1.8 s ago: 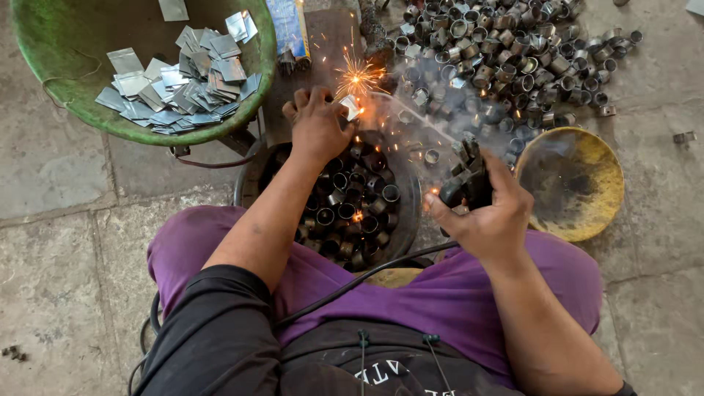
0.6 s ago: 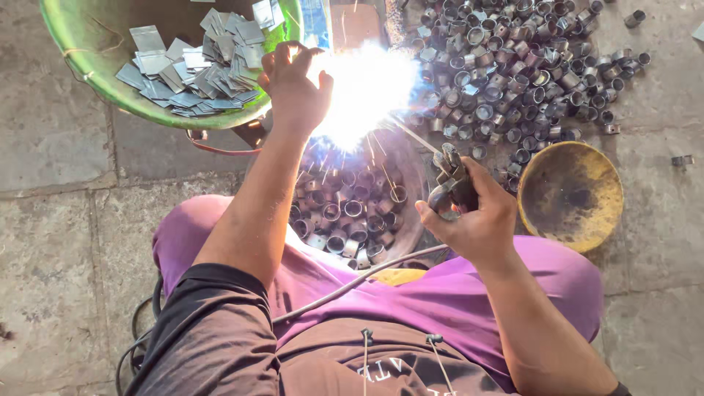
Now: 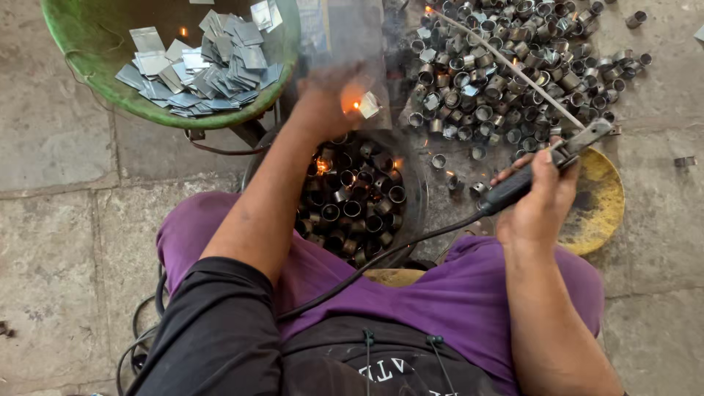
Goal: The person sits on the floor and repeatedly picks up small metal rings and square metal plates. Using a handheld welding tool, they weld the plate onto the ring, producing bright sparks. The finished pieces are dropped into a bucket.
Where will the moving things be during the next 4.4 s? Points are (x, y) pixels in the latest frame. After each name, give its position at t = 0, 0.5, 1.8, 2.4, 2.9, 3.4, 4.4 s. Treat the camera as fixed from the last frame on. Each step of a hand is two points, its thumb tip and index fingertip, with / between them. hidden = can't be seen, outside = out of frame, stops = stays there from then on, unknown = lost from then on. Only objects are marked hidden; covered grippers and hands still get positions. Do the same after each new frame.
welding electrode holder with rod: (533, 176) (547, 181) (523, 159) (541, 163) (546, 168) (539, 168) (541, 155)
small metal ring: hidden hidden hidden (372, 138) (356, 108) stops
left hand: (354, 112)/(355, 62) (367, 124)/(381, 79) (305, 240)/(309, 226) (374, 152)/(372, 114) (361, 126)/(353, 96) (335, 107)/(330, 79) (352, 130)/(345, 100)
right hand: (541, 156)/(552, 143) (584, 160)/(553, 161) (563, 137)/(524, 140) (576, 144)/(543, 143) (582, 150)/(550, 145) (569, 150)/(541, 147) (518, 162)/(546, 141)

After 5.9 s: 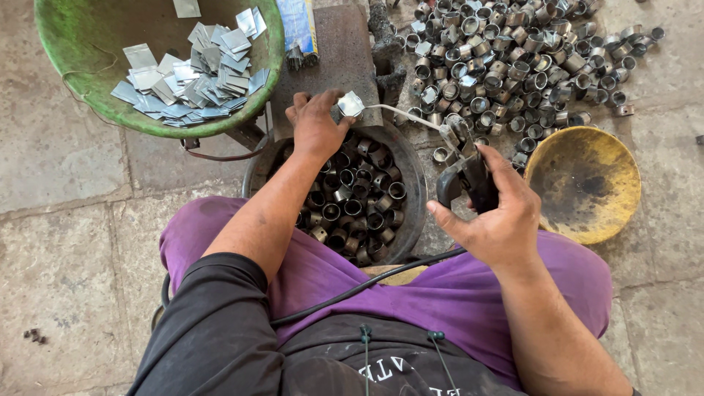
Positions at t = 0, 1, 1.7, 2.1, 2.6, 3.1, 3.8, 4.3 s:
welding electrode holder with rod: (468, 171) (457, 172) (455, 172) (509, 154) (460, 173) (450, 175) (448, 174) (459, 171)
left hand: (352, 121)/(342, 96) (354, 124)/(344, 111) (356, 127)/(345, 112) (357, 134)/(347, 114) (355, 134)/(347, 107) (353, 133)/(346, 107) (351, 123)/(345, 100) (339, 97)/(333, 65)
right hand: (433, 203)/(480, 147) (424, 204)/(468, 147) (424, 204)/(467, 147) (493, 154)/(507, 138) (433, 199)/(473, 151) (423, 205)/(459, 152) (424, 201)/(456, 153) (424, 197)/(473, 144)

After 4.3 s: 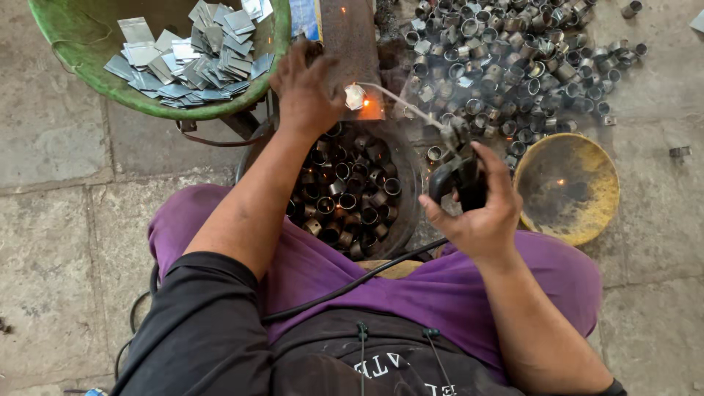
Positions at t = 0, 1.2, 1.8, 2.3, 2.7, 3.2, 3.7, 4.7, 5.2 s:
welding electrode holder with rod: (460, 173) (444, 180) (539, 168) (567, 173) (579, 173) (553, 159) (557, 160) (555, 167) (544, 167)
small metal ring: hidden hidden hidden hidden hidden hidden (368, 135) (362, 102) (362, 102)
left hand: (339, 95)/(334, 62) (315, 73)/(311, 38) (353, 123)/(362, 67) (363, 111)/(367, 53) (382, 168)/(391, 116) (312, 241)/(324, 233) (362, 159)/(360, 149) (263, 45)/(250, 21) (252, 60)/(250, 43)
right hand: (425, 197)/(476, 146) (411, 196)/(460, 147) (544, 154)/(550, 147) (592, 154)/(566, 159) (625, 157)/(582, 158) (600, 141)/(563, 138) (604, 138)/(569, 138) (591, 145)/(567, 142) (571, 148)/(548, 149)

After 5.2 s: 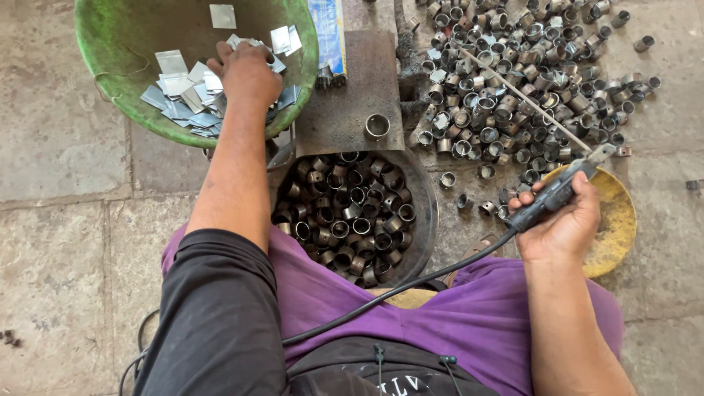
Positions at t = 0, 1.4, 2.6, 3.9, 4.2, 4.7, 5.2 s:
welding electrode holder with rod: (556, 194) (525, 191) (473, 202) (521, 197) (474, 207) stops
left hand: (270, 78)/(269, 62) (372, 137)/(365, 106) (369, 139)/(365, 125) (370, 139)/(365, 120) stops
right hand: (583, 176)/(560, 176) (491, 200)/(537, 168) (443, 224)/(484, 176) (488, 199)/(529, 171) (446, 227)/(480, 185) (443, 225)/(476, 181) (442, 224)/(475, 180)

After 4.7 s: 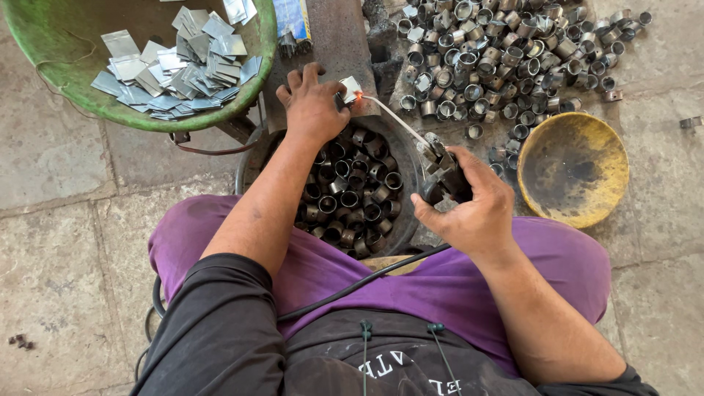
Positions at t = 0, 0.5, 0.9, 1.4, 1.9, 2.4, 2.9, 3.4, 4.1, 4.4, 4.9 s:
welding electrode holder with rod: (443, 173) (442, 173) (441, 171) (462, 164) (423, 171) (421, 171) (505, 148) (538, 163) (600, 163) (591, 158) (554, 153)
small metal ring: (345, 95) (345, 95) (345, 95) (345, 95) (345, 95) (347, 96) (349, 98) (351, 100) (432, 104) hidden hidden
square metal plate: (350, 89) (351, 90) (349, 88) (346, 85) (346, 85) (346, 85) (346, 85) (352, 95) (431, 102) hidden hidden
left hand: (345, 114)/(341, 93) (344, 114)/(341, 93) (343, 113)/(333, 80) (303, 52)/(291, 14) (284, 36)/outside (270, 24)/outside (284, 25)/outside (349, 116)/(363, 47) (399, 151)/(405, 98) (344, 225)/(349, 208) (338, 224)/(346, 218)
right hand: (417, 197)/(446, 148) (416, 196)/(446, 147) (418, 195)/(437, 152) (427, 182)/(470, 138) (396, 192)/(425, 145) (393, 190)/(418, 145) (481, 154)/(519, 126) (568, 138)/(553, 131) (661, 150)/(618, 140) (656, 144)/(605, 138) (609, 124)/(570, 118)

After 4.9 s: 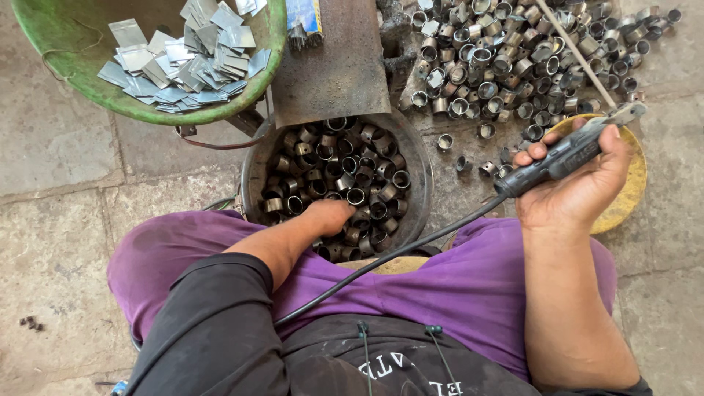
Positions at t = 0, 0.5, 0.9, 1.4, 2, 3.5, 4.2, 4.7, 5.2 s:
welding electrode holder with rod: (561, 157) (564, 161) (565, 163) (563, 165) (562, 163) (538, 162) (507, 156) (486, 167) (467, 168)
taller metal ring: hidden hidden (388, 142) (381, 98) (358, 80) (351, 82) stops
left hand: (339, 221)/(347, 216) (353, 158)/(358, 147) (375, 137)/(379, 131) (365, 100)/(365, 90) (352, 100)/(359, 85) (248, 57)/(234, 33) (350, 97)/(340, 59) (350, 97)/(336, 46) (353, 94)/(346, 84)
right hand: (620, 129)/(580, 122) (618, 135)/(582, 128) (615, 137)/(584, 128) (610, 137)/(582, 127) (605, 136)/(578, 126) (568, 135)/(552, 125) (473, 162)/(517, 127) (451, 176)/(498, 132) (430, 189)/(479, 142)

